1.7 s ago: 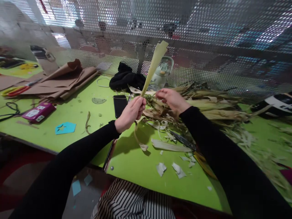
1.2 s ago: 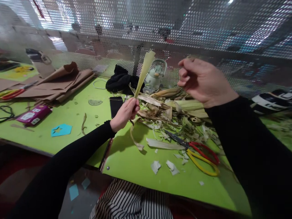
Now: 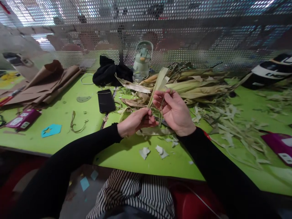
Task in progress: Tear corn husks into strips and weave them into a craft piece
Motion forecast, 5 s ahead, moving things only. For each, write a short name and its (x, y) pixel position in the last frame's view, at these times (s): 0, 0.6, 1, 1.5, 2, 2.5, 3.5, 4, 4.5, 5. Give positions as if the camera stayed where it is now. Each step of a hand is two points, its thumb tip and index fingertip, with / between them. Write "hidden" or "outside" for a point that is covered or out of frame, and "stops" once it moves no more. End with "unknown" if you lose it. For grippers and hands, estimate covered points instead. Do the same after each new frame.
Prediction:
bundle of pale green corn husk strips: (156, 89) (153, 86) (172, 93) (157, 91) (160, 88) (167, 88) (186, 112) (176, 123) (169, 73) (150, 71)
thin corn husk tying strip: (161, 109) (149, 107) (152, 122) (163, 103) (156, 106) (150, 109) (150, 109) (150, 105) (151, 101) (145, 106)
left hand: (149, 109)/(151, 115) (146, 104)/(149, 111) (157, 109)/(153, 119) (148, 108)/(146, 114) (148, 106)/(146, 113) (150, 107)/(150, 115) (147, 114)/(144, 117) (151, 120)/(143, 127) (149, 99)/(145, 110) (142, 95)/(140, 104)
right hand: (162, 92)/(167, 94) (152, 105)/(151, 105) (153, 127)/(162, 139) (176, 96)/(179, 104) (148, 112)/(149, 112) (147, 105)/(149, 110) (151, 106)/(151, 111) (218, 74)/(224, 72) unknown

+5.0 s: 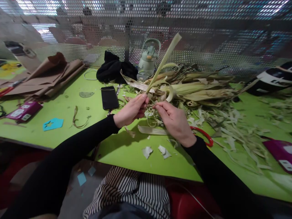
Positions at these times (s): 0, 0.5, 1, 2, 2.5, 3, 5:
bundle of pale green corn husk strips: (159, 69) (154, 73) (160, 79) (173, 103) (177, 121) (173, 87) (160, 82)
thin corn husk tying strip: (151, 106) (150, 107) (156, 109) (159, 111) (157, 106) (155, 101) hidden
left hand: (148, 94)/(147, 103) (145, 95)/(148, 100) (152, 100)/(155, 107) (153, 115)/(152, 119) (159, 118)/(155, 126) (155, 104)/(152, 112) (145, 99)/(152, 104)
right hand: (154, 107)/(151, 109) (154, 109)/(152, 114) (169, 105)/(174, 113) (173, 103)/(179, 113) (178, 74)/(174, 84) (155, 110)/(151, 101) (103, 157)/(115, 160)

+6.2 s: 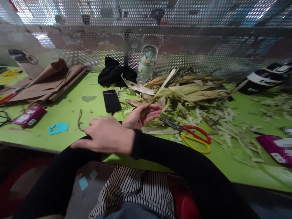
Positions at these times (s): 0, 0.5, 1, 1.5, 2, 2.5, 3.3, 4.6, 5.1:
bundle of pale green corn husk strips: (160, 89) (162, 90) (164, 93) (154, 95) (155, 92) (161, 95) (158, 97) stops
thin corn husk tying strip: hidden (154, 117) (155, 120) (156, 122) (157, 119) (160, 120) (158, 123) (152, 124) (152, 124)
left hand: (149, 105)/(158, 107) (153, 106)/(163, 107) (157, 110)/(166, 111) (158, 109)/(160, 111) (159, 110)/(155, 109) (163, 114)/(160, 115) (162, 116)/(159, 115) (157, 113)/(154, 115) (156, 113)/(154, 115)
right hand: (74, 142)/(94, 141) (154, 113)/(152, 110) (153, 117)/(151, 116) (155, 117)/(154, 118) (161, 114)/(161, 118) (158, 121)/(160, 121) (159, 120)/(162, 122) (155, 118)/(158, 118) (153, 118)/(155, 119)

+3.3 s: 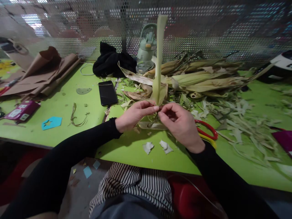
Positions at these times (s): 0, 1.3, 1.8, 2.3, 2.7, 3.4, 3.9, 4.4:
bundle of pale green corn husk strips: (157, 85) (156, 87) (156, 87) (158, 89) (160, 87) (165, 154) (155, 151) (156, 149)
thin corn husk tying strip: (156, 116) (151, 117) (150, 117) (154, 116) (160, 115) hidden hidden hidden
left hand: (162, 108)/(158, 107) (156, 105)/(153, 107) (155, 105)/(152, 107) (157, 109)/(153, 108) (161, 108)/(156, 108) (158, 122)/(157, 125) (158, 125)/(157, 126) (161, 123)/(158, 125)
right hand: (158, 113)/(161, 115) (153, 110)/(157, 110) (151, 111)/(154, 112) (158, 112)/(156, 114) (170, 101)/(171, 106) (160, 119)/(163, 120) (157, 139)/(155, 140) (166, 122)/(168, 127)

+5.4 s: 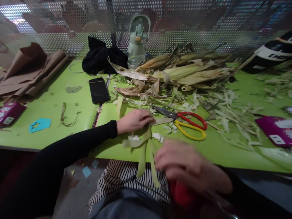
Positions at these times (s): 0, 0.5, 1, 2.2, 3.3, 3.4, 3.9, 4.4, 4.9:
bundle of pale green corn husk strips: (147, 145) (149, 144) (150, 143) (151, 143) stops
left hand: (154, 118)/(150, 124) (152, 117)/(150, 121) (151, 119)/(151, 120) (148, 116)/(150, 115) (149, 110)/(149, 113) (149, 110)/(147, 113) (150, 118)/(149, 115) (150, 115)/(148, 112) (148, 116)/(149, 116)
right hand: (158, 167)/(154, 167) (151, 108)/(152, 110) (160, 102)/(160, 106) (153, 108)/(155, 115) (150, 116)/(148, 115) (149, 115)/(148, 116) (151, 114)/(153, 118) stops

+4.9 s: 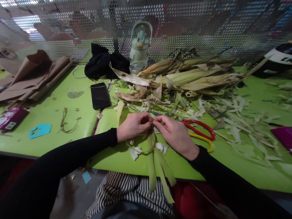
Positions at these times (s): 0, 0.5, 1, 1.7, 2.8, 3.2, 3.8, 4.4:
bundle of pale green corn husk strips: (155, 152) (148, 151) (149, 152) (150, 150) (150, 148) (155, 150) (151, 151) (144, 150)
thin corn husk tying strip: (152, 121) (153, 125) (153, 122) (153, 121) (154, 120) (161, 123) (164, 120) (159, 120)
left hand: (150, 124)/(150, 124) (155, 130)/(148, 127) (151, 124)/(150, 127) (149, 124)/(150, 124) (144, 120)/(147, 122) (156, 118)/(156, 124) stops
right hand: (154, 122)/(154, 124) (153, 121)/(154, 125) (154, 120)/(155, 124) (154, 120)/(155, 124) (173, 108)/(175, 120) (167, 109)/(167, 120) (175, 109)/(177, 126) (167, 115)/(167, 126)

